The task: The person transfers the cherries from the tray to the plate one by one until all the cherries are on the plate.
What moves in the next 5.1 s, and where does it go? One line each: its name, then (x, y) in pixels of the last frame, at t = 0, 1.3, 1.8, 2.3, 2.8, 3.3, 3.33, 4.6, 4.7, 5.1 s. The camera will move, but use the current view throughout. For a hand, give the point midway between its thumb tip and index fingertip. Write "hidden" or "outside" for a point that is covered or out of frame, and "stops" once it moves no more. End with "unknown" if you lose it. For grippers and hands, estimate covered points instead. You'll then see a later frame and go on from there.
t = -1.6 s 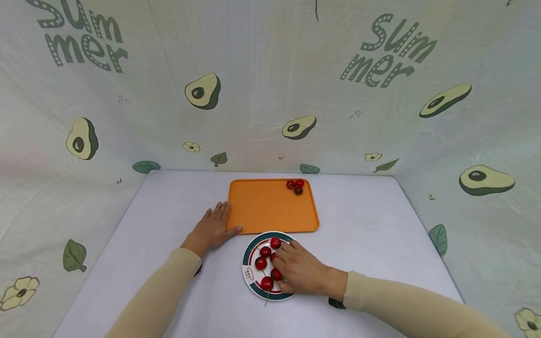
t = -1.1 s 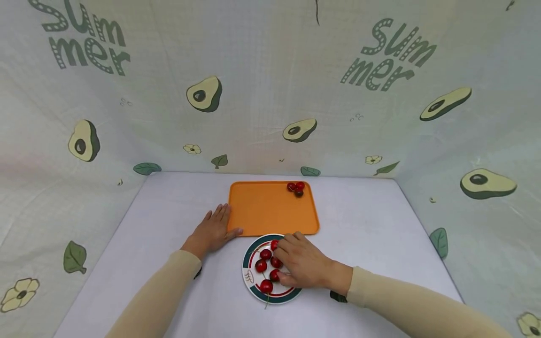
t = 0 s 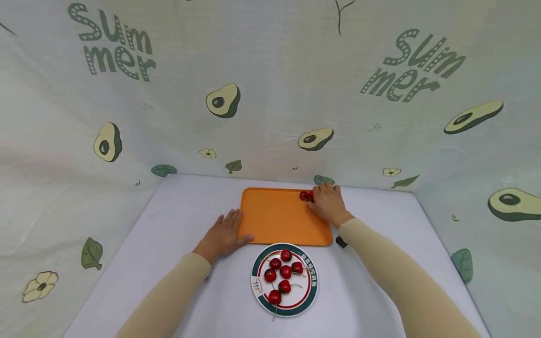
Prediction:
dark red cherry: hidden (314, 204) (310, 206) (304, 208) (298, 213) (298, 240) (299, 244) (299, 283) stops
red cherry: (304, 195) (304, 195) (304, 195) (304, 195) (304, 195) (304, 195) (304, 195) (304, 195) (304, 195) (309, 238)
right hand: (315, 201) (318, 206) (313, 207) (306, 211) (300, 217) (300, 245) (301, 248) (300, 289) (300, 285) (309, 246)

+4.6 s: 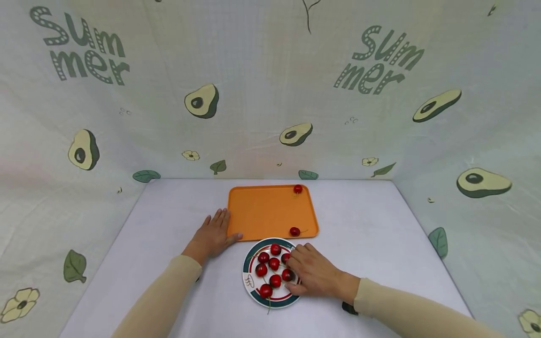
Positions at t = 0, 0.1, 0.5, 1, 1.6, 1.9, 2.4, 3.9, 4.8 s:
red cherry: (294, 231) (294, 231) (295, 232) (292, 226) (292, 216) (291, 213) (287, 210) (263, 247) (263, 249)
right hand: (289, 280) (288, 277) (295, 238) (296, 230) (295, 219) (294, 216) (290, 213) (265, 250) (301, 199)

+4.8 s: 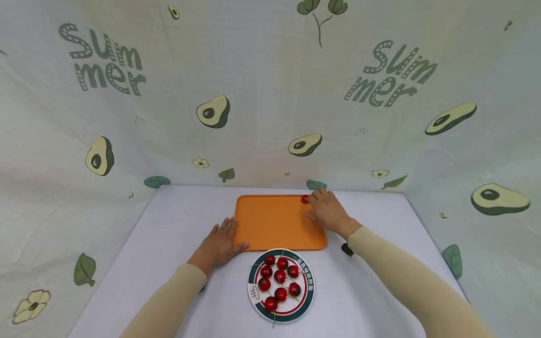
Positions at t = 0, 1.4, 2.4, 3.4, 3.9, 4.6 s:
red cherry: (305, 199) (300, 203) (300, 207) (301, 217) (304, 236) hidden
right hand: (309, 209) (305, 204) (304, 209) (303, 220) (307, 241) unknown

